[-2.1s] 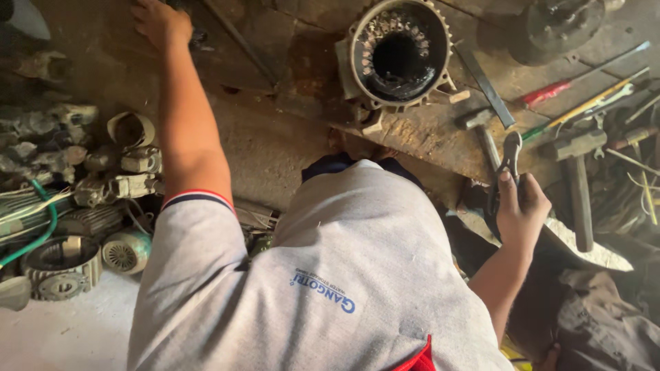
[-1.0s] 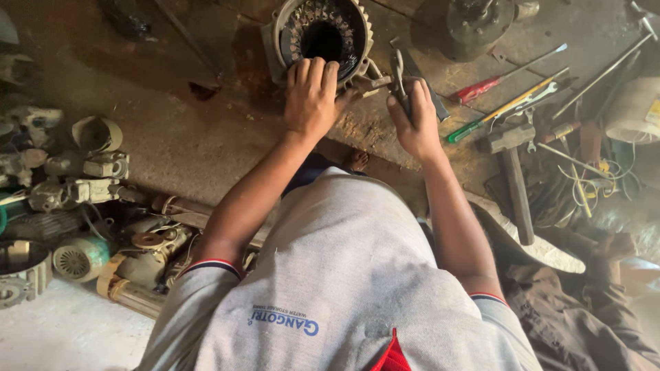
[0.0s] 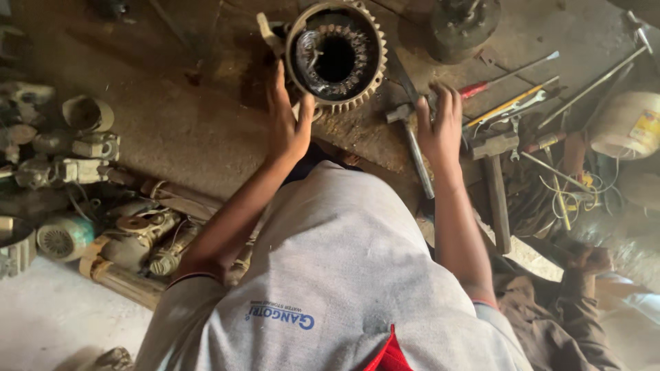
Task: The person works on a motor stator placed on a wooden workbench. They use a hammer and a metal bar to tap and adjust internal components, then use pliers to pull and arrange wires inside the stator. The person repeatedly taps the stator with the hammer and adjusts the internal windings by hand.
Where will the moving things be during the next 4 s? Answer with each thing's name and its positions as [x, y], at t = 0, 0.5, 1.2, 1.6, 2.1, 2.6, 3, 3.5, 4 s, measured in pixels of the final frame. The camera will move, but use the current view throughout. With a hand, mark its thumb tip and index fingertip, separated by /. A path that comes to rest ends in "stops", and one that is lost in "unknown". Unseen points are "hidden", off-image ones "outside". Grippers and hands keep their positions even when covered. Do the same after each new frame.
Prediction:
dark-handled pliers: [434, 103] [448, 135] stops
flat steel chisel bar: [403, 74] [403, 74] [403, 74] [408, 86] [398, 139] [367, 156] [356, 93] [350, 86] [341, 85]
left hand: [308, 93]/[280, 60] [278, 53]/[277, 23] [276, 49]/[271, 29] [313, 42]/[308, 34] [324, 107]/[324, 104] [389, 184]/[395, 174] [378, 132]/[355, 121] [370, 121]/[348, 110] [362, 119]/[340, 107]
right hand: [423, 100]/[435, 84] [369, 91]/[386, 52] [413, 108]/[426, 92] [422, 111]/[430, 106] [417, 180]/[409, 177] [432, 178]/[425, 167] [418, 155]/[430, 142] [415, 152]/[425, 141] [412, 152]/[420, 145]

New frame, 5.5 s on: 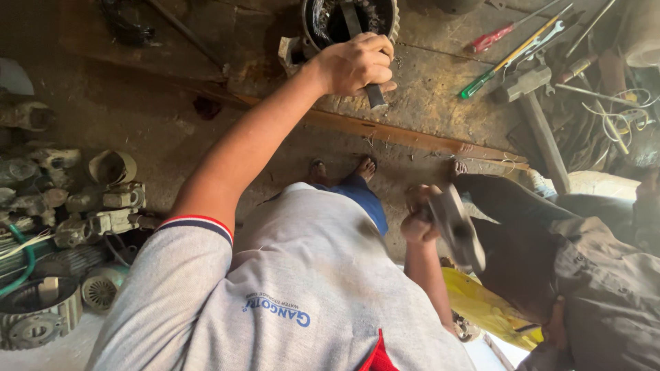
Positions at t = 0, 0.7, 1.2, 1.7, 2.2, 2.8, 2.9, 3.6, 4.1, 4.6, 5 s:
small steel-handled hammer: [450, 223] [481, 255] [405, 155] [411, 137] [423, 167] [427, 122] [433, 113] [436, 101] stops
left hand: [391, 92]/[373, 81] [391, 87]/[372, 81] [392, 86]/[374, 81] [394, 81]/[379, 75] [396, 84]/[381, 75] [378, 86]/[387, 75] [338, 77]/[339, 53] [319, 25]/outside [317, 20]/outside [315, 28]/outside [316, 23]/outside
right hand: [421, 220]/[422, 198] [447, 238]/[445, 204] [397, 172]/[399, 168] [398, 152]/[396, 159] [403, 179]/[403, 168] [425, 137]/[434, 124] [431, 131]/[440, 117] [434, 117]/[445, 104] stops

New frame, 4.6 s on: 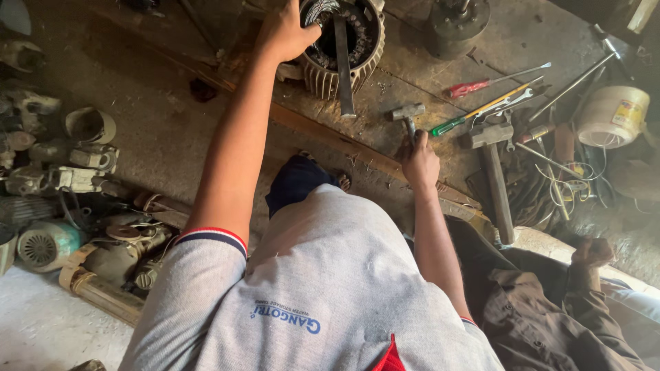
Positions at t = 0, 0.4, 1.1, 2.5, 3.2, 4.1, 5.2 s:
small steel-handled hammer: [411, 128] [411, 128] [415, 126] [429, 238] [424, 303] [440, 255] [456, 274]
left hand: [313, 31]/outside [314, 27]/outside [359, 108]/[371, 95] [372, 106]/[357, 93] [372, 106]/[360, 91] [373, 102]/[361, 89] [373, 96]/[360, 85]
right hand: [407, 142]/[418, 135] [408, 142]/[419, 135] [409, 140]/[419, 130] [400, 229]/[394, 216] [393, 226]/[393, 205] [399, 225]/[396, 214] [417, 258]/[408, 236]

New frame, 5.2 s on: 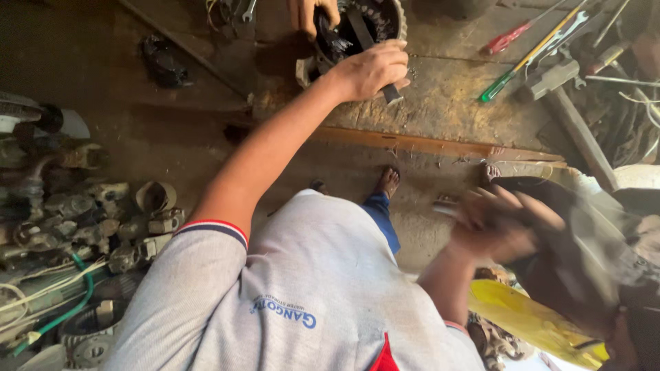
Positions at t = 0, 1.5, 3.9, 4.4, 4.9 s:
flat steel chisel bar: [373, 55] [341, 37] [352, 46] [354, 49] [359, 50]
small steel-handled hammer: [562, 235] [464, 168] [558, 250] [564, 263] [537, 181]
left hand: [406, 79]/[389, 74] [381, 59]/[375, 60] [387, 68]/[366, 73] [391, 67]/[375, 66] [389, 65]/[375, 64]
right hand: [508, 228]/[490, 208] [447, 175]/[436, 172] [517, 214]/[506, 204] [501, 202]/[470, 202] [475, 181]/[467, 181]

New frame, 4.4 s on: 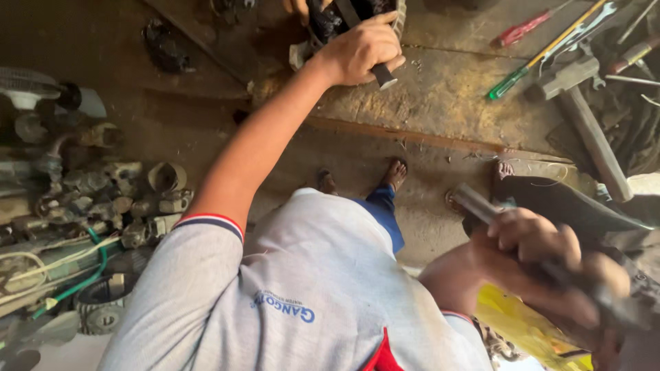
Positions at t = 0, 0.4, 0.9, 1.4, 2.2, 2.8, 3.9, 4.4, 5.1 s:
small steel-handled hammer: [567, 278] [548, 190] [437, 126] [483, 133] [483, 130] [495, 126] [407, 131] [418, 124] [494, 149]
right hand: [506, 210]/[475, 208] [482, 186]/[474, 185] [422, 136]/[415, 146] [470, 145]/[461, 145] [470, 143]/[462, 141] [487, 147]/[482, 142] [413, 138]/[414, 138] [410, 140]/[412, 134] [474, 158]/[457, 157]

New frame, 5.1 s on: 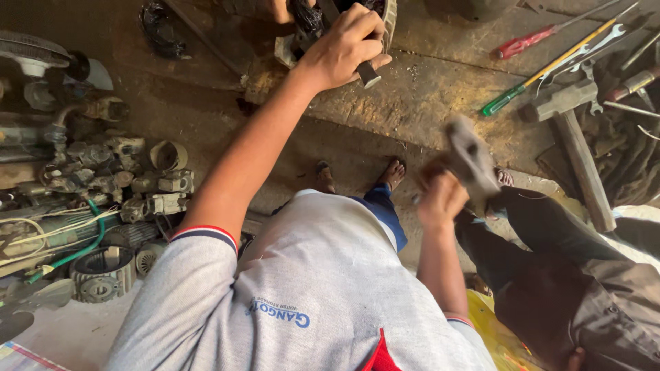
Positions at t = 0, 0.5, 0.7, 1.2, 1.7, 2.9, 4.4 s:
flat steel chisel bar: [349, 41] [356, 39] [351, 36] [328, 45] [351, 55] [349, 44] [330, 114]
small steel-handled hammer: [466, 165] [441, 177] [384, 113] [402, 138] [434, 147] [433, 145] [439, 125]
left hand: [385, 61]/[368, 52] [386, 65]/[366, 56] [384, 63]/[367, 53] [353, 63]/[339, 55] [381, 103]/[359, 83] [377, 92]/[361, 72] [367, 156]/[345, 144]
right hand: [445, 172]/[430, 169] [403, 153]/[395, 139] [378, 131]/[377, 123] [389, 145]/[393, 127] [419, 156]/[414, 155] [418, 155]/[413, 153] [437, 133]/[446, 121]

